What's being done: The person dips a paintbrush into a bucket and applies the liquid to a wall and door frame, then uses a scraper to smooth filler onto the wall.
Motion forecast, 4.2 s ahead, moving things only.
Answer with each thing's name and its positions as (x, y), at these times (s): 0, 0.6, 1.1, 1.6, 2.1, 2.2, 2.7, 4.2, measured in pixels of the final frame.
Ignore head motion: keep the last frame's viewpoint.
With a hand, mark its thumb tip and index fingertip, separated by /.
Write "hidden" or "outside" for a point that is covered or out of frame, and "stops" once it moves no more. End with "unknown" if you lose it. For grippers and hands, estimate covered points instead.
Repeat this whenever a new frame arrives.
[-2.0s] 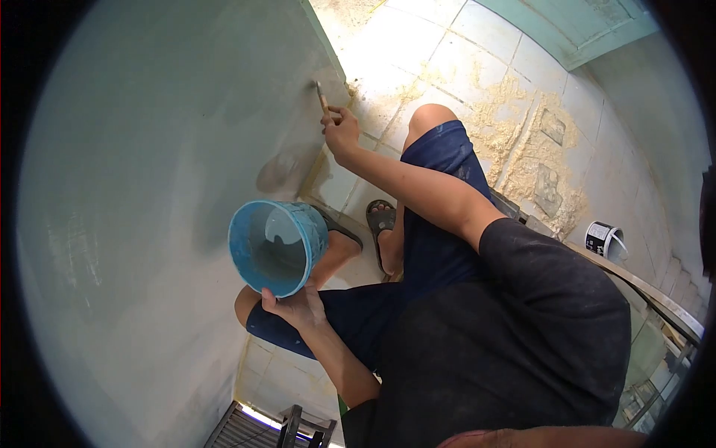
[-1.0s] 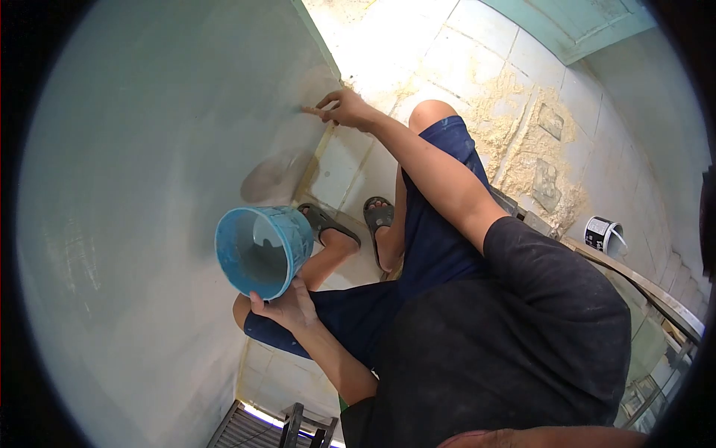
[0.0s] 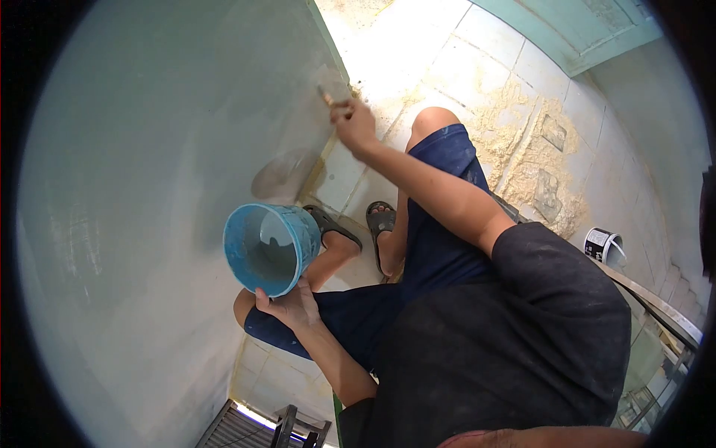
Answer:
blue plastic bucket: (270, 248) (274, 246) (274, 246) (270, 249) (266, 260) (263, 267) stops
wooden paintbrush with red tip: (330, 102) (302, 150) (292, 134) (335, 102) (289, 154) (306, 136) (281, 151) (267, 147)
left hand: (255, 291)/(257, 255) (257, 289)/(262, 253) (258, 290)/(262, 254) (255, 292)/(259, 257) (247, 304)/(249, 265) (241, 313)/(244, 272) (243, 319)/(247, 279) (245, 315)/(248, 277)
right hand: (332, 117)/(333, 111) (311, 155)/(310, 147) (303, 143)/(303, 138) (331, 115)/(334, 107) (301, 155)/(300, 143) (310, 147)/(309, 138) (294, 159)/(292, 146) (281, 156)/(283, 144)

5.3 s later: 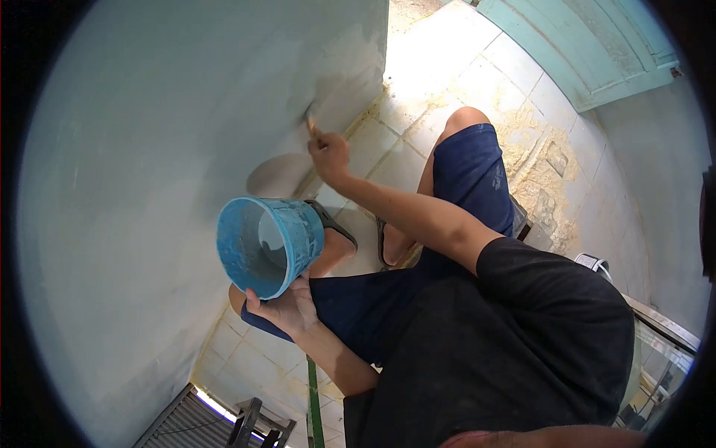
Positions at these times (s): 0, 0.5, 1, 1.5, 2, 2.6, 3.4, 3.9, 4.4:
wooden paintbrush with red tip: (312, 129) (339, 104) (306, 135) (350, 90) (287, 155) (376, 71) (344, 84) (278, 154) (352, 64)
left hand: (244, 295)/(245, 255) (247, 294)/(250, 254) (248, 289)/(255, 250) (248, 292)/(256, 252) (251, 288)/(258, 248) (250, 288)/(259, 250) (253, 290)/(261, 250) stops
right hand: (313, 140)/(314, 133) (347, 115)/(344, 105) (311, 147)/(310, 141) (349, 101)/(351, 94) (297, 163)/(295, 153) (364, 84)/(363, 78) (337, 96)/(338, 92) (288, 152)/(288, 148) (347, 78)/(346, 75)

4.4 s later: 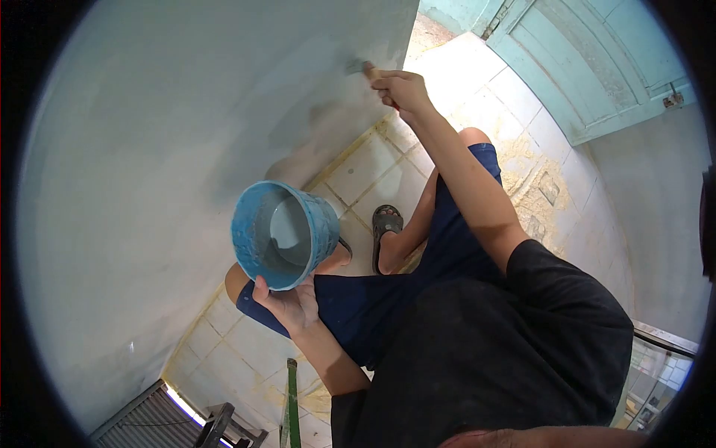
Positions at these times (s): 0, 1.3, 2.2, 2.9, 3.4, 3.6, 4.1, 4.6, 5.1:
blue plastic bucket: (284, 234) (267, 241) (252, 233) (240, 237) (245, 242) stops
wooden paintbrush with red tip: (373, 75) (295, 140) (293, 190) (309, 162) (334, 138) (320, 145) (299, 159) (278, 188) (323, 147)
left hand: (254, 279)/(264, 242) (245, 289)/(246, 249) (228, 281)/(231, 243) (218, 285)/(223, 245) (223, 290)/(227, 253) (223, 294)/(226, 260) stops
right hand: (366, 87)/(365, 85) (303, 150)/(304, 149) (303, 188)/(300, 181) (316, 173)/(314, 164) (335, 154)/(331, 146) (321, 158)/(323, 152) (305, 170)/(303, 163) (287, 191)/(286, 185) (319, 163)/(322, 153)

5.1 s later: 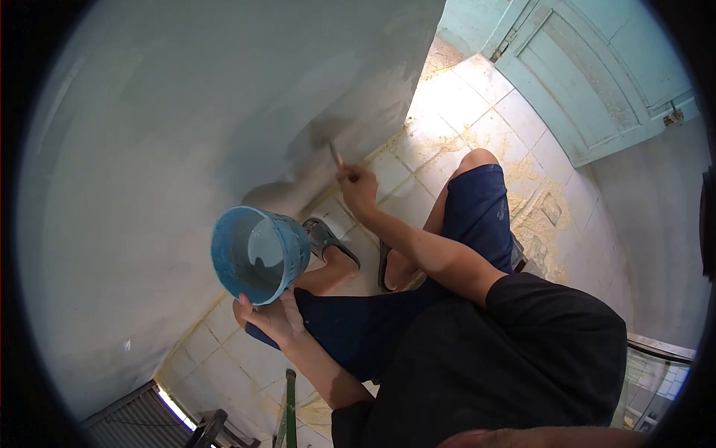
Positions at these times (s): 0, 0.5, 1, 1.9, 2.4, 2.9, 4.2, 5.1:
blue plastic bucket: (261, 253) (259, 257) (261, 252) (264, 247) (264, 242) (259, 248) (257, 241) (277, 225)
wooden paintbrush with red tip: (338, 161) (335, 156) (298, 189) (352, 161) (302, 210) (365, 160) (319, 197) (349, 203)
left hand: (238, 298)/(240, 265) (236, 300)/(241, 267) (238, 296)/(241, 264) (239, 290)/(246, 259) (238, 285)/(244, 253) (236, 290)/(242, 257) (230, 285)/(240, 250) (250, 267)/(259, 239)
right hand: (334, 177)/(337, 167) (338, 167)/(340, 161) (306, 196)/(305, 190) (352, 176)/(355, 170) (305, 213)/(303, 211) (358, 170)/(360, 168) (325, 202)/(323, 201) (360, 207)/(362, 204)

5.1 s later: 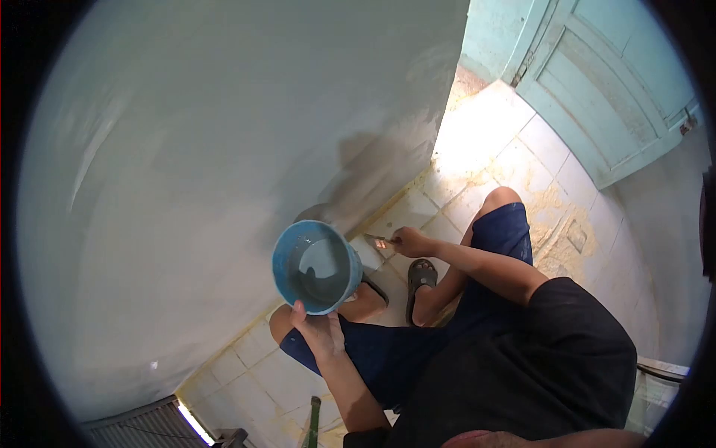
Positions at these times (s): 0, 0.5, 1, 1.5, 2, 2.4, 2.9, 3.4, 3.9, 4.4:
blue plastic bucket: (317, 267) (341, 267) (343, 275) stops
wooden paintbrush with red tip: (381, 242) (464, 187) (357, 299) (337, 277) (341, 278) (343, 286) (341, 285) (347, 285) (350, 284) (355, 285)
left hand: (292, 304)/(299, 278) (319, 302)/(307, 282) (325, 308)/(306, 286) (333, 309)/(306, 285) (333, 308)/(305, 285) unknown
right hand: (392, 246)/(394, 242) (481, 199)/(487, 190) (363, 300)/(369, 271) (338, 281)/(337, 271) (343, 284)/(343, 275) (342, 289)/(342, 284) (344, 288)/(341, 281) (344, 290)/(345, 280) (346, 290)/(349, 281) (349, 292)/(351, 283)

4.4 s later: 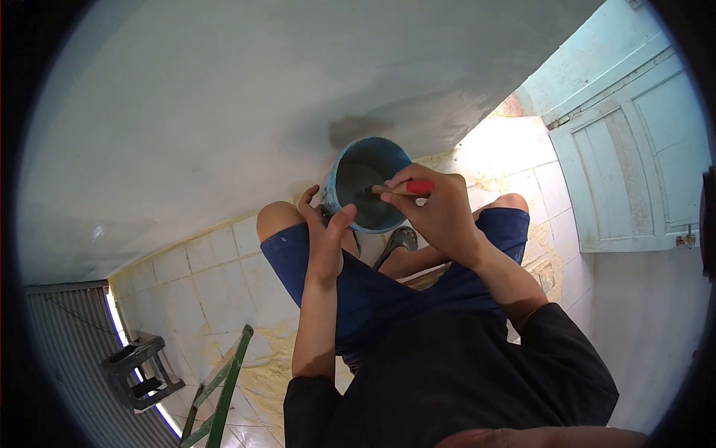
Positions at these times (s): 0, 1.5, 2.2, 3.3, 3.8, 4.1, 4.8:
blue plastic bucket: (370, 186) (367, 181) (364, 178) (352, 179) (304, 190) (265, 194) (260, 208)
wooden paintbrush with red tip: (399, 188) (424, 175) (413, 189) (452, 121) (445, 120) (396, 117) (459, 117)
left hand: (347, 205)/(318, 187) (344, 199)/(319, 187) (333, 194)/(320, 185) (328, 200)/(313, 185) (263, 222)/(278, 193) (221, 236)/(235, 198) (218, 251)/(232, 212)
right hand: (390, 192)/(397, 184) (444, 163)/(434, 167) (436, 205)/(429, 187) (453, 124)/(450, 116) (438, 129)/(436, 118) (395, 133)/(388, 128) (462, 127)/(455, 120)

